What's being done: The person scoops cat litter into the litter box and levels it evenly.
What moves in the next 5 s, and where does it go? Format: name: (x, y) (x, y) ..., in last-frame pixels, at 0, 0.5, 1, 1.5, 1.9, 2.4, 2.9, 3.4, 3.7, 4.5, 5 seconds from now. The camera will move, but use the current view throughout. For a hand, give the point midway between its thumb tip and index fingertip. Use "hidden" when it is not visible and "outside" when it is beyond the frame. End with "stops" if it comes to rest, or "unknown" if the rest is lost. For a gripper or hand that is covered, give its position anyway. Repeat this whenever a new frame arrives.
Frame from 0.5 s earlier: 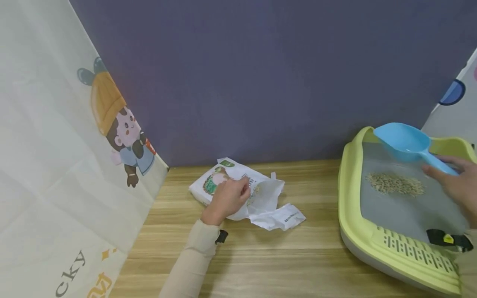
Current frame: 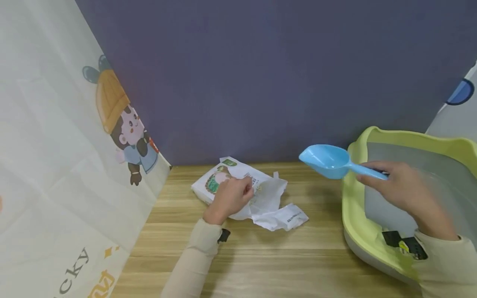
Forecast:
blue plastic scoop: (333, 162) (294, 195) (281, 201) (279, 204) (275, 202) (271, 198) (266, 195) (262, 194) stops
left hand: (251, 192) (247, 195) (249, 193) (250, 194) (248, 193) (245, 191) (242, 190) stops
right hand: (363, 173) (317, 198) (299, 203) (296, 204) (292, 205) (292, 207) (286, 206) (280, 203) (274, 199) (271, 195) (270, 195)

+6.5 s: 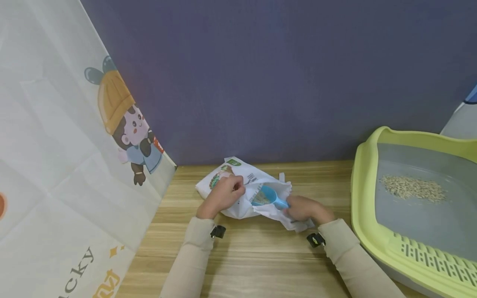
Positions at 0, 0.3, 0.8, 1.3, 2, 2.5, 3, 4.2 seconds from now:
blue plastic scoop: (267, 196) (267, 197) (268, 196) (267, 195) (273, 196) (281, 195) (292, 195) (322, 161)
right hand: (289, 214) (289, 215) (287, 214) (287, 208) (296, 204) (308, 202) (323, 202) (347, 177)

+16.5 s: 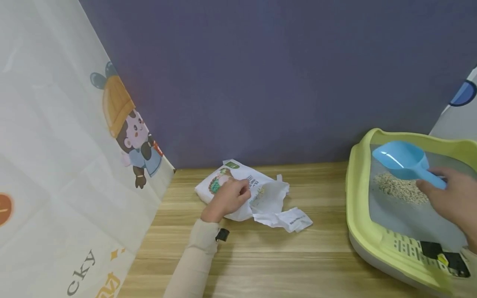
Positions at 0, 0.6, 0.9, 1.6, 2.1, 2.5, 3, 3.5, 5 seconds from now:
blue plastic scoop: (405, 162) (321, 174) (290, 194) (288, 202) (278, 198) (275, 198) (271, 197) (267, 195) (267, 194)
right hand: (436, 178) (349, 186) (313, 199) (310, 204) (295, 200) (291, 202) (284, 198) (279, 194) (280, 204)

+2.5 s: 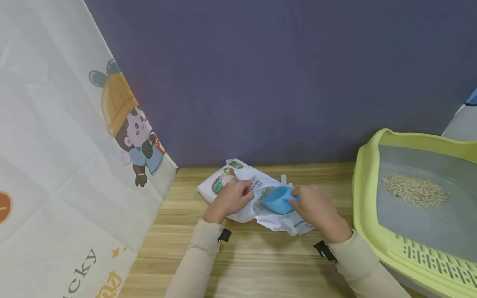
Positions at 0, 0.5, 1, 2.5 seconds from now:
blue plastic scoop: (279, 199) (275, 198) (271, 197) (270, 195)
right hand: (296, 204) (288, 200) (282, 196) (284, 205)

